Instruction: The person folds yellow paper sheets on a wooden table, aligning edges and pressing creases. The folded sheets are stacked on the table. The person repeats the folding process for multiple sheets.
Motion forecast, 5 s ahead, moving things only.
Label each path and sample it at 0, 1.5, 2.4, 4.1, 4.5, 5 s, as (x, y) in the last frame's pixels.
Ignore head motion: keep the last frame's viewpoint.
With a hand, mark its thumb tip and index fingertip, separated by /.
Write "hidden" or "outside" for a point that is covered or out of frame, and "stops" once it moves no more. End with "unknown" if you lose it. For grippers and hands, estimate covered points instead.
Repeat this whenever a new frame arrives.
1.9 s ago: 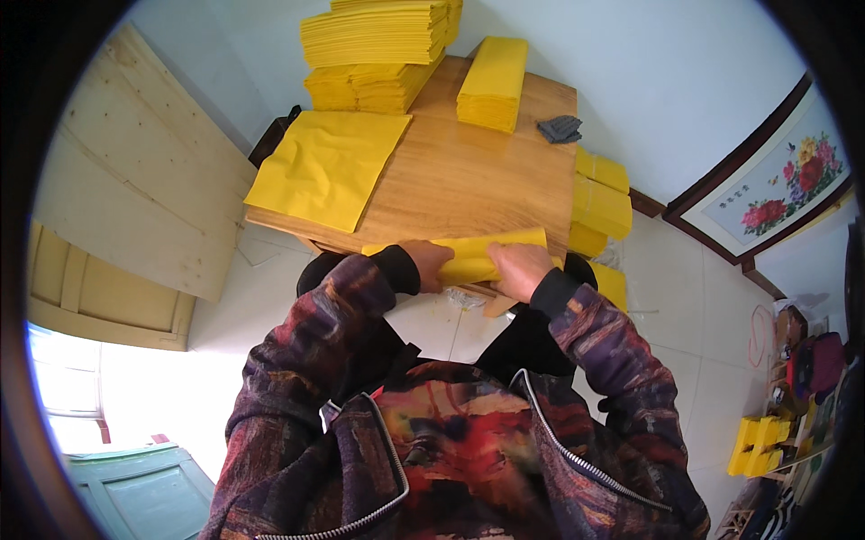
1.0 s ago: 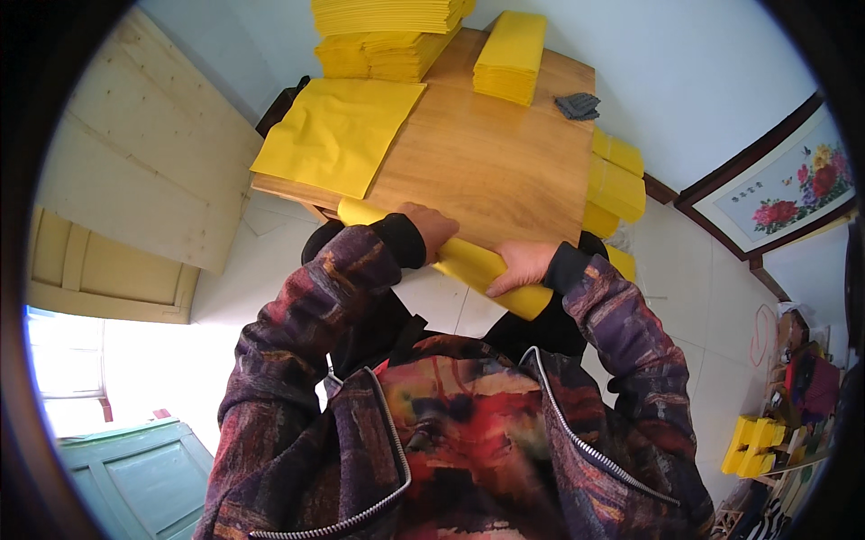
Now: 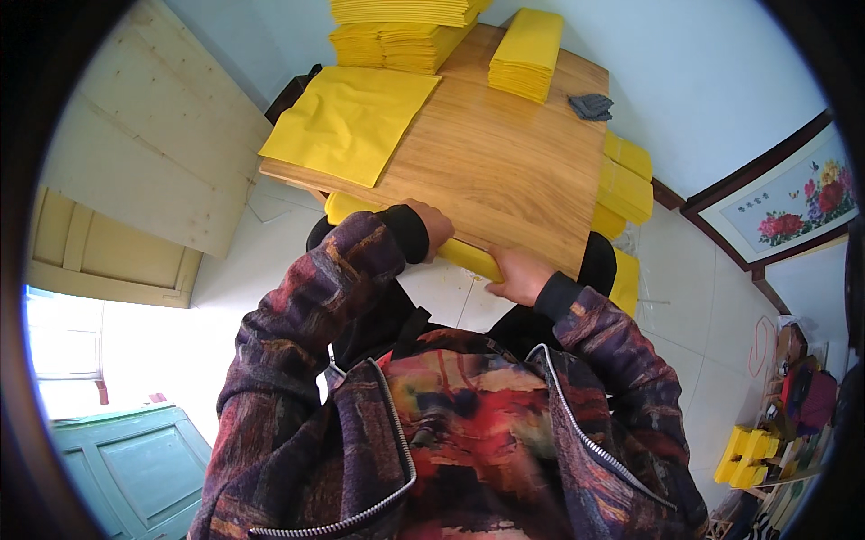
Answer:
yellow paper sheet: (449, 251) (476, 258) (471, 256) (472, 254) (485, 224) (488, 207)
left hand: (426, 254)/(433, 239) (439, 287)/(457, 265) (427, 266)/(436, 248) (425, 259)/(432, 245) (437, 219)/(445, 203) (441, 213)/(450, 200)
right hand: (483, 296)/(490, 269) (515, 254)/(516, 249) (509, 286)/(520, 267) (521, 282)/(522, 260) (533, 255)/(534, 235) (529, 227)/(533, 210)

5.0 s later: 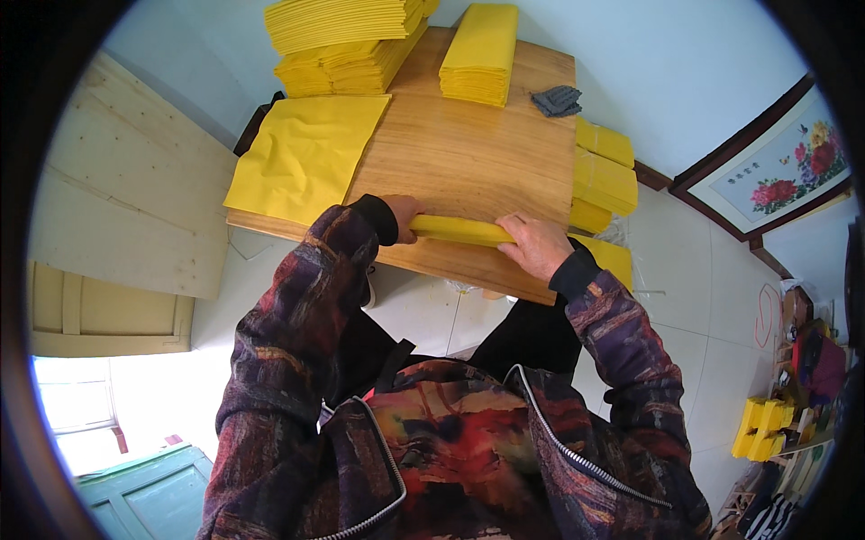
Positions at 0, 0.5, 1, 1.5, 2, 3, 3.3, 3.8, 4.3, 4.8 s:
yellow paper sheet: (457, 229) (461, 226) (465, 203) (461, 196) (464, 199) (464, 201) (463, 199) (468, 196) stops
left hand: (411, 242)/(419, 225) (415, 236)/(426, 220) (426, 225)/(448, 175) (442, 270)/(463, 226) (431, 300)/(451, 252) (480, 315)/(498, 288) (478, 317)/(497, 290) (471, 317)/(491, 284) (468, 315)/(490, 282) (475, 317)/(494, 277)
right hand: (502, 247)/(504, 227) (511, 226)/(515, 228) (513, 193)/(513, 194) (515, 141)/(516, 140) (518, 124)/(515, 124) (516, 129)/(514, 121) (515, 129)/(513, 116) (560, 238)/(560, 231) (552, 237)/(551, 231) (544, 242)/(548, 227)

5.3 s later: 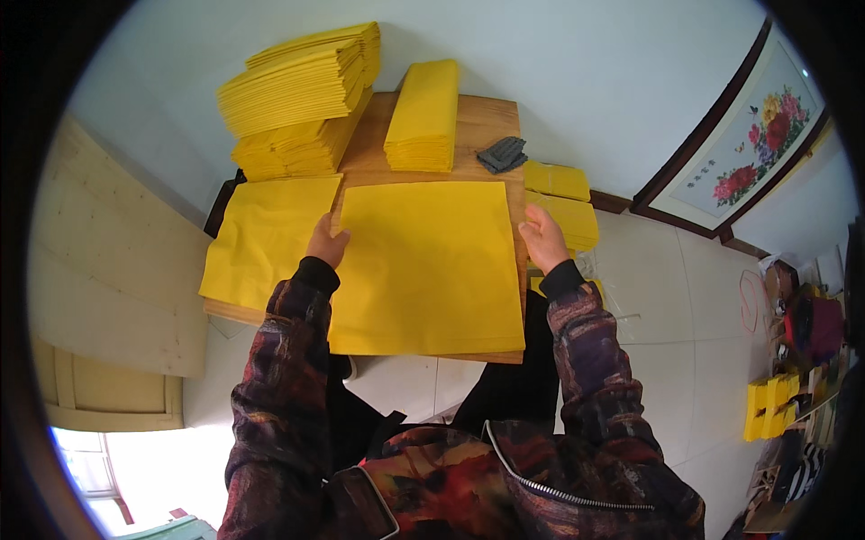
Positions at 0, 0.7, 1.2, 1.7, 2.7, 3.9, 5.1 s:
yellow paper sheet: (427, 263) (430, 268) (425, 273) (424, 267) (425, 269) (421, 278) (422, 280)
left hand: (347, 232)/(328, 213) (357, 226)/(342, 209) (312, 286)/(315, 275) (344, 343)/(327, 331) (377, 358)/(371, 312) (355, 365)/(362, 339) (358, 328)/(358, 289)
right hand: (518, 224)/(528, 205) (504, 218)/(510, 207) (524, 270)/(524, 254) (501, 317)/(500, 301) (511, 313)/(502, 313) (481, 329)/(482, 300) (468, 306)/(475, 264)

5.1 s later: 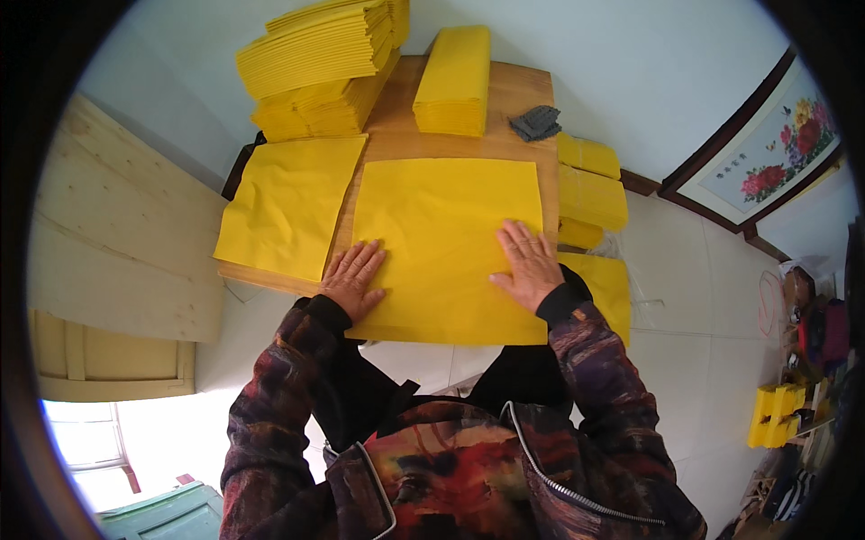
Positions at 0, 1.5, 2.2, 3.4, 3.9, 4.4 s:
yellow paper sheet: (446, 246) (449, 258) (447, 268) (449, 247) stops
left hand: (378, 293)/(380, 252) (346, 305)/(365, 288) (341, 303)/(360, 286) (349, 260)/(340, 263) stops
right hand: (493, 276)/(503, 232) (556, 329)/(533, 304) (539, 334)/(527, 320) (539, 297)/(554, 267) (542, 292)/(549, 266) (540, 289)/(537, 280)

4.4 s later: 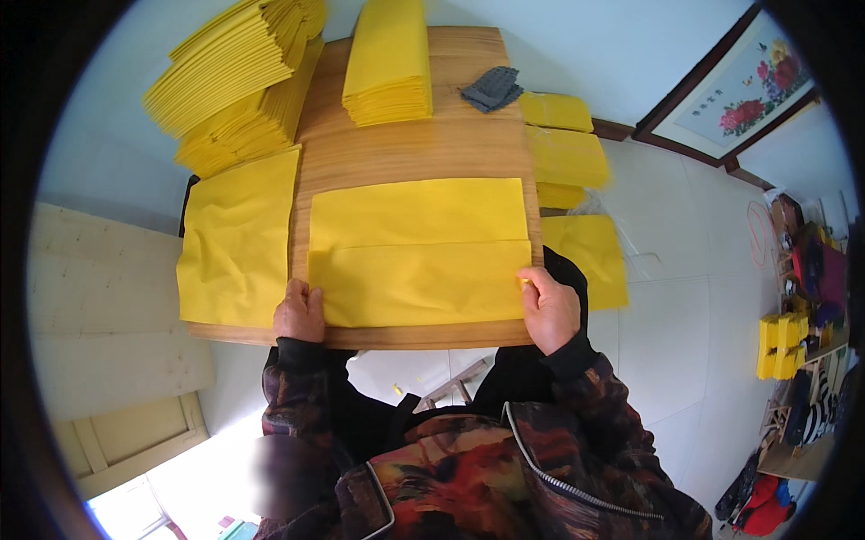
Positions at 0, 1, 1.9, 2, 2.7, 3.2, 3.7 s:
left hand: (316, 289)/(306, 295) (325, 276)/(312, 276) (392, 288)/(378, 250) (359, 289)/(343, 254) (352, 292)/(337, 257) (356, 289)/(339, 255) (359, 290)/(341, 254)
right hand: (529, 284)/(524, 275) (508, 276)/(523, 259) (491, 293)/(518, 264) (491, 293)/(518, 263) (414, 314)/(435, 253) (434, 316)/(449, 263) (485, 282)/(506, 232)

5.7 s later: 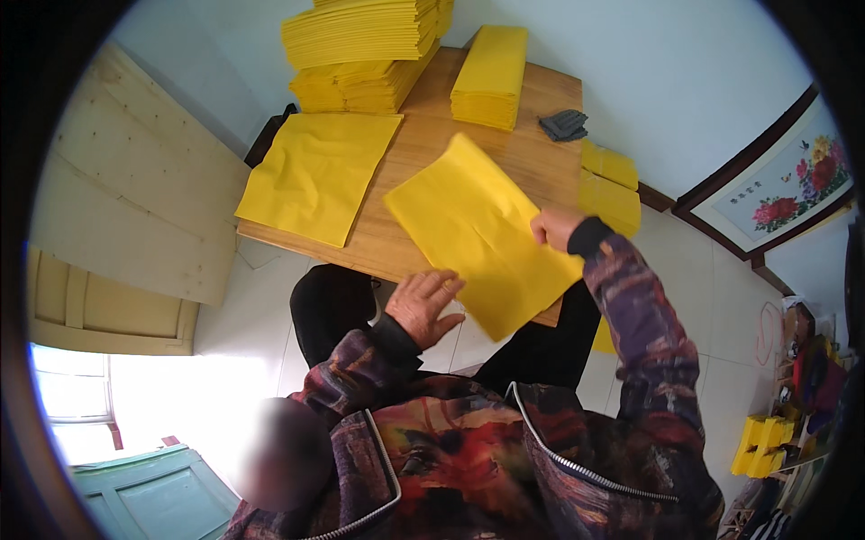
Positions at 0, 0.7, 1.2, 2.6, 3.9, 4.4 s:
left hand: (459, 319)/(461, 282) (416, 309)/(418, 254) (450, 230)/(447, 199) (418, 313)/(423, 264) (379, 246)/(381, 240) (380, 237)/(374, 236)
right hand: (549, 236)/(542, 243) (540, 290)/(547, 267) (491, 245)/(501, 212) (542, 322)/(555, 272) (560, 270)/(563, 269) (559, 258)/(571, 269)

